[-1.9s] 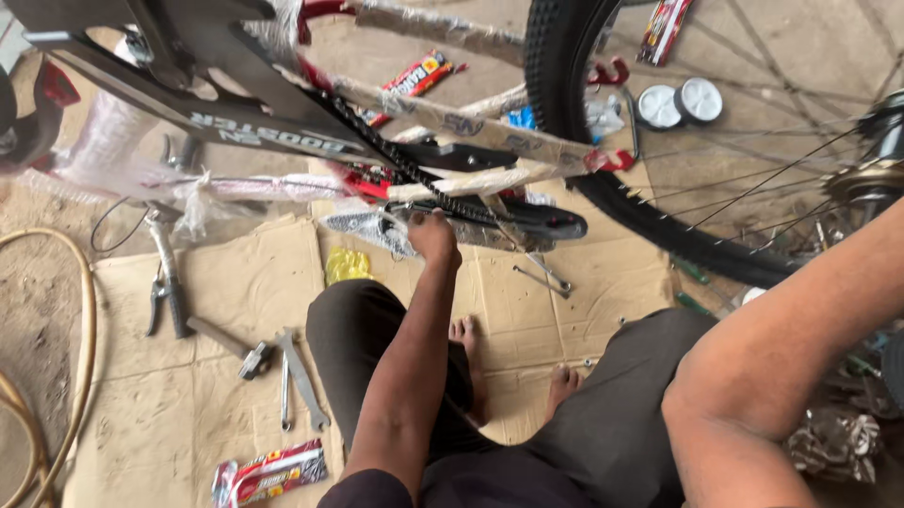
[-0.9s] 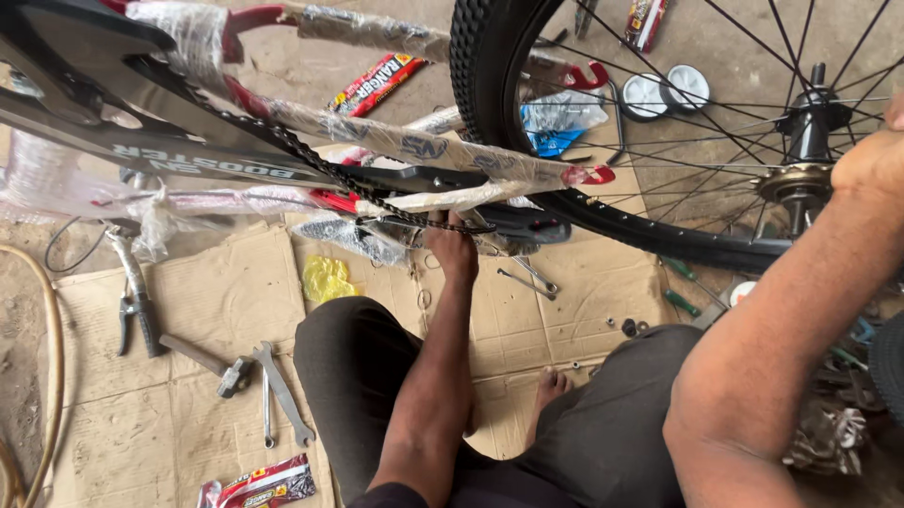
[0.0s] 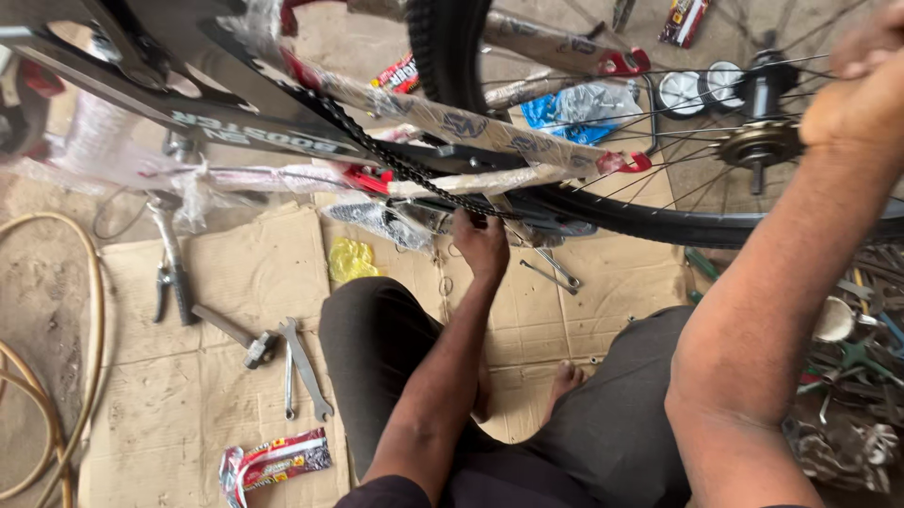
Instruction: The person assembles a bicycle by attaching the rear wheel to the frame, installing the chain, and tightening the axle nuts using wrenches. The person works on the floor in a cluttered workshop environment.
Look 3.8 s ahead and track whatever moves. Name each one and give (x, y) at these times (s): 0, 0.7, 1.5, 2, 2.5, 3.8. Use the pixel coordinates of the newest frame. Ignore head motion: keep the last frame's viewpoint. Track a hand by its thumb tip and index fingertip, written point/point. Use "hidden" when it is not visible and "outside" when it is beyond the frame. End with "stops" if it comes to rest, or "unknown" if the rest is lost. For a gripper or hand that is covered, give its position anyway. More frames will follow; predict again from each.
black knobby-tyred rear wheel with sprocket: (763, 106) (650, 78) (618, 63) (570, 80) (574, 83) (594, 139)
bicycle chain: (410, 172) (414, 176) (427, 190) (456, 182) hidden (450, 168)
left hand: (488, 213)/(478, 218) (493, 210)/(481, 212) (499, 225)/(486, 219) (575, 210)/(550, 193) (545, 202)/(532, 199) (609, 197)/(598, 195)
right hand: outside/(861, 39) outside outside/(664, 6) (578, 81)/(584, 80) (550, 102)/(577, 64) (601, 86)/(581, 93)

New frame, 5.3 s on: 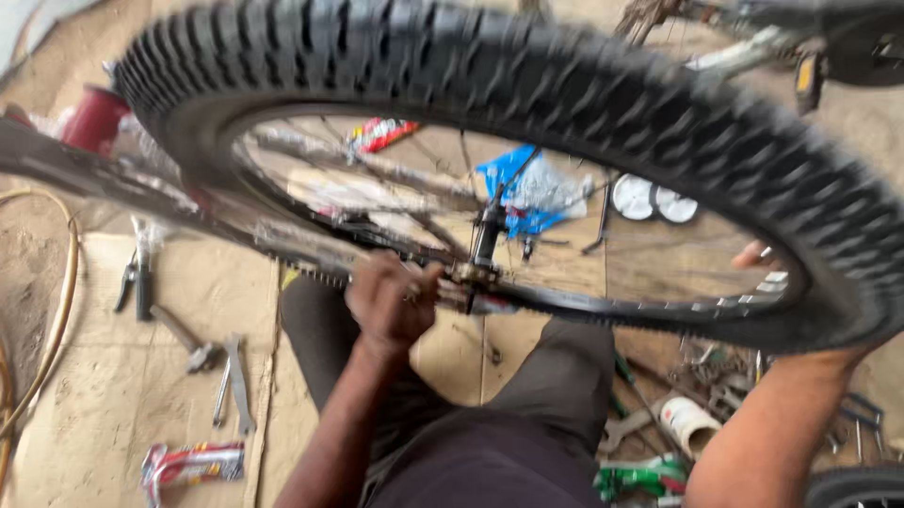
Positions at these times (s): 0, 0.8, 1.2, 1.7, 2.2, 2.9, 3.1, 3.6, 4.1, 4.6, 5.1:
bicycle chain: (322, 271) (322, 271) (325, 282) (328, 279) (331, 263) (459, 266) (454, 273) (457, 260) (452, 258) (379, 230) (451, 228)
left hand: (440, 270)/(428, 272) (473, 292)/(454, 270) (481, 300)/(457, 261) (482, 284)/(448, 262) (484, 275)/(449, 262) (453, 287)/(437, 263) (437, 277)/(433, 261) (443, 259)/(447, 248) (440, 269)/(437, 246) (88, 153)/(14, 147) outside
right hand: (826, 223)/(826, 195) (508, 322)/(519, 305) (492, 300)/(497, 296) (497, 311)/(503, 299) (467, 298)/(464, 287) (536, 288)/(556, 280) (531, 296)/(550, 288) (540, 295)/(554, 286) (506, 292)/(514, 287) (469, 318)/(480, 303) (276, 187)/(246, 159)

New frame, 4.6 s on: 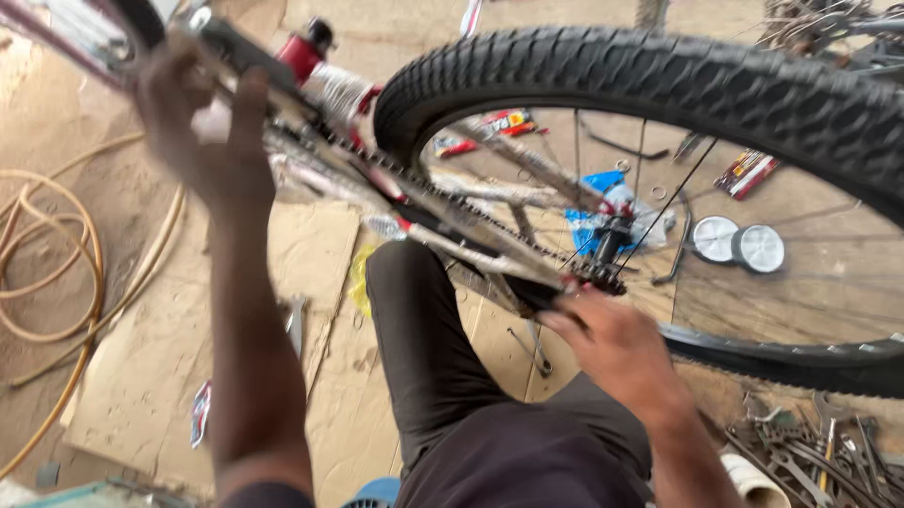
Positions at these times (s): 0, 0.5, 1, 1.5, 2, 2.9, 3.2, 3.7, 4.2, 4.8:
bicycle chain: (473, 214) (536, 228) (533, 226) (511, 208) (530, 230) (495, 229) (536, 244) (542, 250) (524, 250) (518, 234)
bicycle crank arms: hidden (251, 83) (259, 87) (278, 113) (316, 145) (312, 142) (310, 140) (316, 148) (293, 144) (255, 121)
left hand: (263, 88)/(212, 71) outside (166, 17)/(155, 9) (286, 148)/(293, 154) (349, 186)/(356, 195) (379, 216)/(365, 205) (406, 205)/(392, 193) (398, 190)/(386, 189) (370, 173)/(348, 173) (125, 16)/(143, 17)
right hand: (545, 315)/(556, 303) (392, 155)/(374, 125) (367, 120)/(365, 99) (356, 113)/(349, 89) (349, 125)/(341, 102) (286, 120)/(282, 73) (335, 112)/(321, 76) (360, 121)/(330, 87) (334, 123)/(293, 83) (323, 124)/(302, 94)

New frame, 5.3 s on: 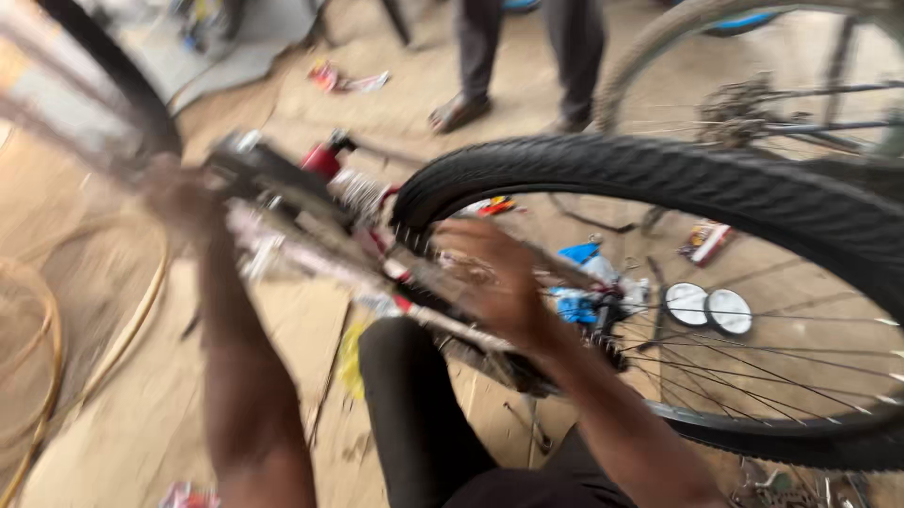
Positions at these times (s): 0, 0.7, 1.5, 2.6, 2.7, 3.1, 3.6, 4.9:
black knobby-tyred rear wheel with sprocket: (610, 310) (604, 313) (614, 296) (636, 304) (629, 303) (621, 305) (610, 300) (601, 303)
bicycle chain: (500, 298) (467, 278) (467, 278) (480, 308) (470, 311) (454, 310) (453, 310) (460, 258)
bicycle crank arms: (254, 212) (224, 209) (240, 190) hidden hidden hidden hidden (256, 206)
left hand: (188, 161)/(187, 167) (191, 202)/(195, 207) (239, 206)/(226, 200) (539, 208)/(496, 119) (514, 194)/(464, 109) (487, 197)/(436, 122) (443, 190)/(390, 143) (283, 245)/(276, 235)
right hand: (445, 268)/(446, 241) (673, 378)/(668, 367) (540, 341)/(551, 321) (584, 383)/(600, 375) (581, 382)/(599, 376) (572, 377)/(578, 364) (583, 372)/(593, 360) (635, 330)/(642, 335)

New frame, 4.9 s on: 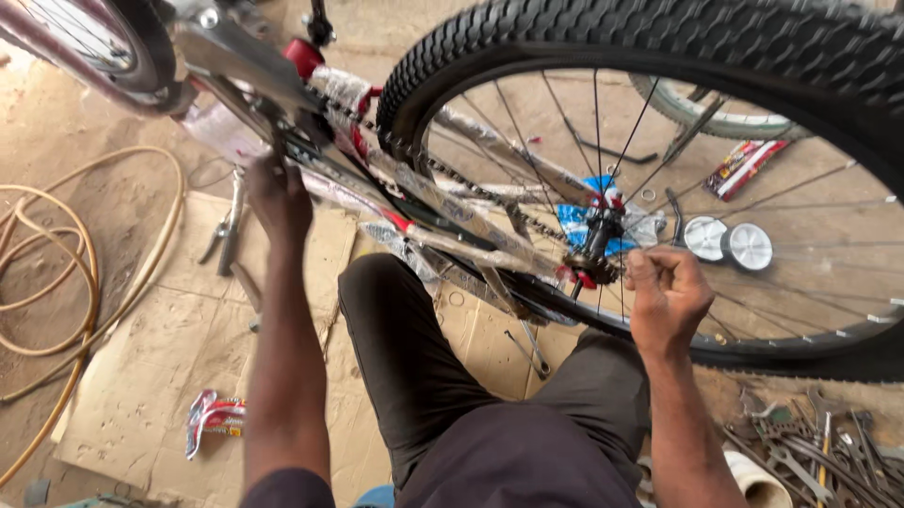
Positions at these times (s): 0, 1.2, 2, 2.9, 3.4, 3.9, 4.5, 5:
bicycle chain: (459, 181) (453, 188) (463, 198) (450, 190) (427, 177) stops
bicycle crank arms: (254, 124) (280, 130) (280, 130) (288, 140) (292, 146) (297, 129) (236, 86) (236, 72)
left hand: (286, 168)/(278, 158) (471, 209)/(462, 168) (480, 197)/(463, 167) (470, 222)/(464, 182) (365, 211)/(367, 201) (375, 170)/(363, 162) (203, 71)/(235, 68) (258, 58)/(250, 33)
right hand: (636, 256)/(643, 261) (669, 264)/(686, 255) (676, 298)/(695, 285) (462, 274)/(485, 242) (445, 224)/(481, 206) (444, 217)/(483, 198) (422, 215)/(463, 197) (423, 213)/(464, 190)

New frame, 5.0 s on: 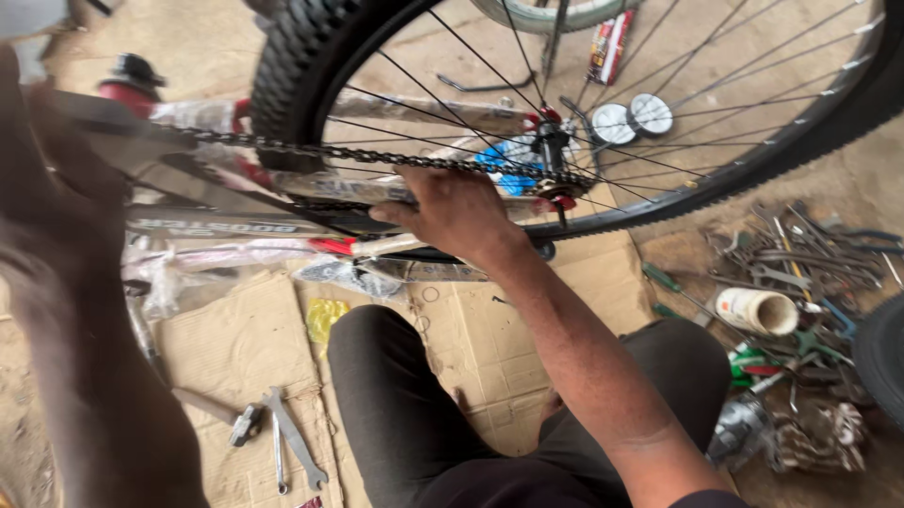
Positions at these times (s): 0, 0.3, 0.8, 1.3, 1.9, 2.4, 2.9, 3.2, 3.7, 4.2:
bicycle crank arms: (78, 155) (47, 180) (101, 191) (219, 185) (88, 184) (190, 184) (127, 194) (204, 191) hidden hidden
thin metal stay rod: (526, 293) (526, 293) (526, 293) (526, 293) (526, 293) (526, 293) (526, 293) (526, 293) (449, 259) (490, 287)
left hand: (100, 121)/(71, 95) (1, 135)/(5, 117) (177, 248)/(166, 233) (319, 200)/(296, 202) (33, 223)/(55, 231) (264, 189)/(265, 185) (105, 226)/(121, 209) (273, 219)/(286, 227) (442, 271)/(434, 260) (540, 326)/(537, 313)
right hand: (376, 216)/(401, 175) (377, 217)/(404, 172) (388, 211)/(416, 172) (389, 211)/(418, 171) (388, 210)/(416, 173) (382, 213)/(408, 171) (391, 208)/(417, 170) (392, 208)/(420, 167) (466, 289)/(475, 272) (602, 343)/(628, 336)

